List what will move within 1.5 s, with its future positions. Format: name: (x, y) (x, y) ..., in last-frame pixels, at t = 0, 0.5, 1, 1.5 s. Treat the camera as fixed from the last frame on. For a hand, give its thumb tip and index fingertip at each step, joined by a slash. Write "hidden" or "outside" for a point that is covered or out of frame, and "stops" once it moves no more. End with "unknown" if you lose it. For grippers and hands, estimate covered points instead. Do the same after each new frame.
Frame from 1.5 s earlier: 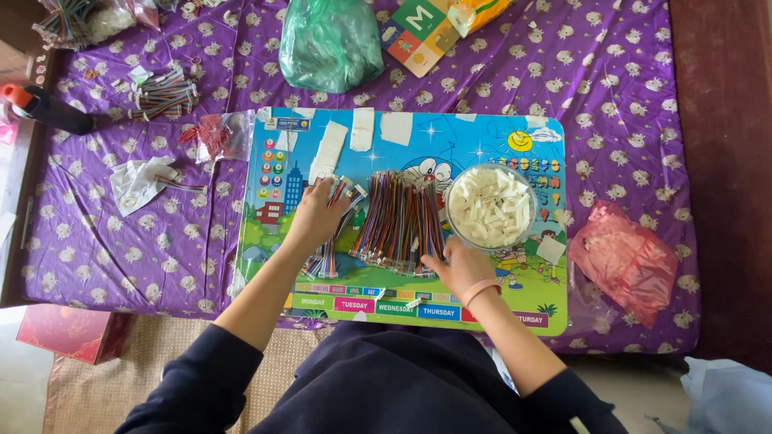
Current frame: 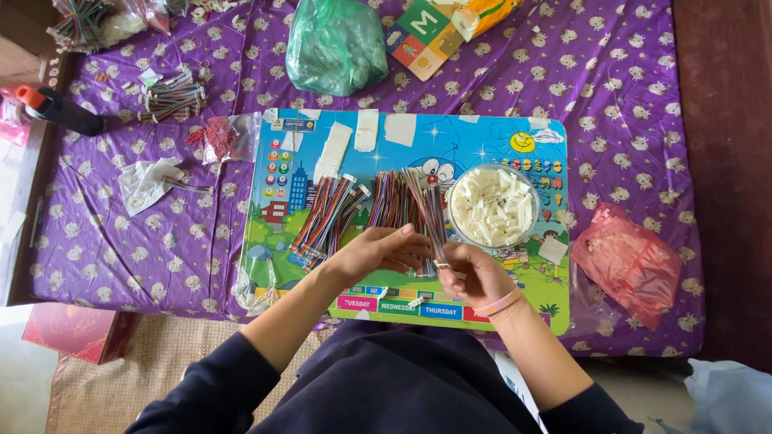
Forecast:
multicolored wire harness with white connector: (426, 219) (418, 198) (414, 198) (406, 250)
left hand: (416, 225)/(431, 244) (435, 225)/(430, 240) (430, 202)/(437, 209) (435, 203)/(437, 223)
right hand: (447, 250)/(440, 258) (425, 253)/(426, 259) (427, 253)/(429, 258) (461, 218)/(438, 223)

